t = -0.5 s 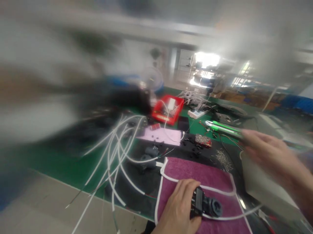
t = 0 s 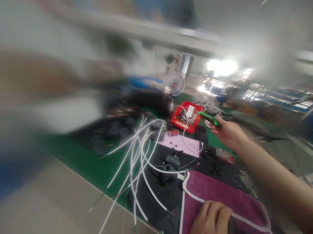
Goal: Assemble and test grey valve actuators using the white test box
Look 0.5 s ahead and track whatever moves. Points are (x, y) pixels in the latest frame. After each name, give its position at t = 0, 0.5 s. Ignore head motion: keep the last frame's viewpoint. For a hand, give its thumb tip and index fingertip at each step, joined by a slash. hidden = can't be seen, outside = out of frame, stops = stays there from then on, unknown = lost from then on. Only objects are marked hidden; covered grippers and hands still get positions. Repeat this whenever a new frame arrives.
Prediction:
green and black utility knife: (209, 119) (193, 113)
right hand: (215, 116)/(212, 121) (208, 118)/(208, 115)

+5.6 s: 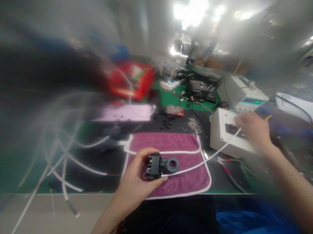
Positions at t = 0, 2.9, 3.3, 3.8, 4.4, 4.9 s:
grey valve actuator with white cable: (160, 166) (161, 164) (168, 158) stops
left hand: (164, 175)/(155, 153) (165, 173)/(157, 152) (175, 170)/(170, 150) (259, 148)/(255, 133) (260, 147)/(250, 131) (259, 146)/(250, 131)
right hand: (239, 119)/(242, 123) (238, 117)/(238, 119) (243, 131)/(235, 124) (233, 117)/(234, 121) (238, 116)/(233, 117) (233, 118)/(235, 119)

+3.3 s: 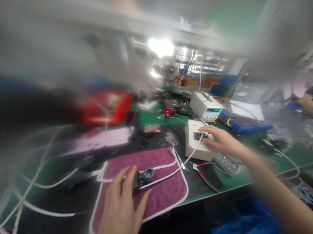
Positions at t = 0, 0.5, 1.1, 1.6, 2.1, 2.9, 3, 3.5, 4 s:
left hand: (150, 188)/(141, 168) (218, 149)/(213, 137) (218, 148)/(210, 136) (218, 147)/(210, 136) (216, 145)/(211, 135) stops
right hand: (204, 137)/(199, 132) (197, 126)/(200, 129) (202, 125)/(199, 126) (202, 126)/(204, 126) (201, 125)/(203, 123) (202, 125)/(204, 122) unknown

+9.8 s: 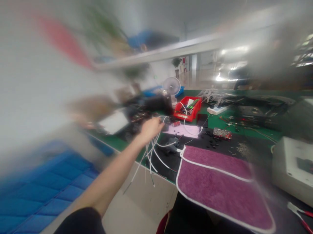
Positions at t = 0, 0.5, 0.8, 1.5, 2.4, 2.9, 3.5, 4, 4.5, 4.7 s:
grey valve actuator with white cable: hidden (160, 114) (174, 111) (176, 126) (252, 161) (246, 156) (234, 157) (231, 159) stops
left hand: (163, 124)/(160, 122) (168, 99)/(168, 101) (186, 96)/(187, 100) (261, 145)/(256, 151) outside outside outside outside outside outside

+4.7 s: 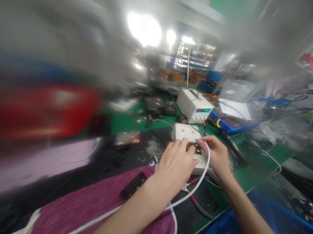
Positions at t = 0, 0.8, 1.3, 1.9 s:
right hand: (200, 140)/(200, 141) (196, 143)/(196, 143) (195, 143)/(195, 143) (193, 141)/(194, 142)

